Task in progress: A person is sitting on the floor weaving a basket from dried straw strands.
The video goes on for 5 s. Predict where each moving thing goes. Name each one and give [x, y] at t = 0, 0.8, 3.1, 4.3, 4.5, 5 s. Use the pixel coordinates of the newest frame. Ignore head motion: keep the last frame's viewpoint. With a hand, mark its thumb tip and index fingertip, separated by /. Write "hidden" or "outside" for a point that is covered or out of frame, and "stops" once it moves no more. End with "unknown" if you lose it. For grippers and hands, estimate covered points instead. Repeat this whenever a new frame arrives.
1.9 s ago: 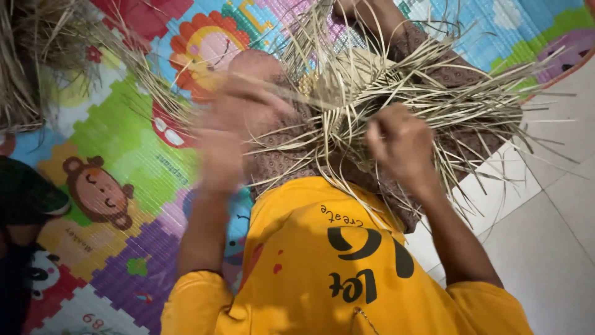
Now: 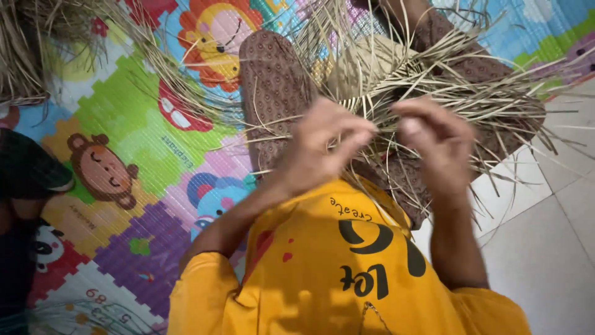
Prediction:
partly woven straw basket: [372, 82] [372, 82] [363, 91] [362, 85] [356, 84] [357, 87]
left hand: [353, 130]/[361, 128] [338, 175]/[345, 177] [288, 112]/[294, 111] [313, 114]/[302, 111] [298, 123]/[278, 137] [250, 132]/[242, 147]
right hand: [411, 123]/[406, 113] outside [482, 120]/[490, 101] [375, 102]/[373, 98] [376, 102]/[375, 97] [367, 108]/[370, 99]

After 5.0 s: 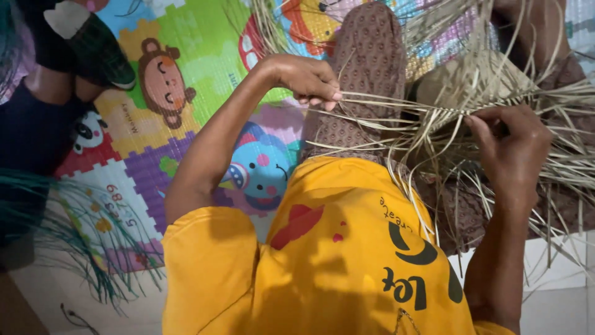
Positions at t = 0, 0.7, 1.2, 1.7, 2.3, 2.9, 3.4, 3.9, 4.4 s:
partly woven straw basket: [465, 98] [472, 99] [476, 104] [475, 102] [477, 100] [487, 100] [491, 103] stops
left hand: [339, 99]/[323, 111] [316, 92]/[318, 103] [339, 76]/[336, 55] [427, 109]/[422, 107] [422, 113]/[433, 110] [441, 114]/[448, 107] [461, 114]/[459, 95] [457, 116]/[445, 105] [444, 120]/[432, 123]
right hand: [471, 124]/[482, 116] [462, 128]/[469, 120] [461, 127]/[466, 130] [460, 130]/[463, 132] [458, 127]/[463, 128] [494, 125]/[502, 126] [501, 109]/[506, 126] [465, 143]/[477, 123] [477, 120]/[479, 107]

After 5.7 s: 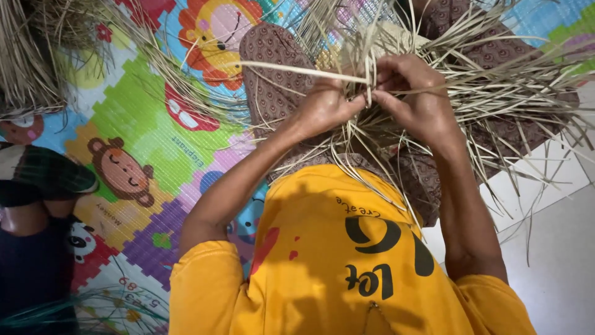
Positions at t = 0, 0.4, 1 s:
left hand: [358, 99]/[356, 92] [361, 93]/[359, 85] [361, 90]/[372, 84]
right hand: [377, 93]/[377, 68] [370, 100]/[371, 101] [390, 59]/[391, 69]

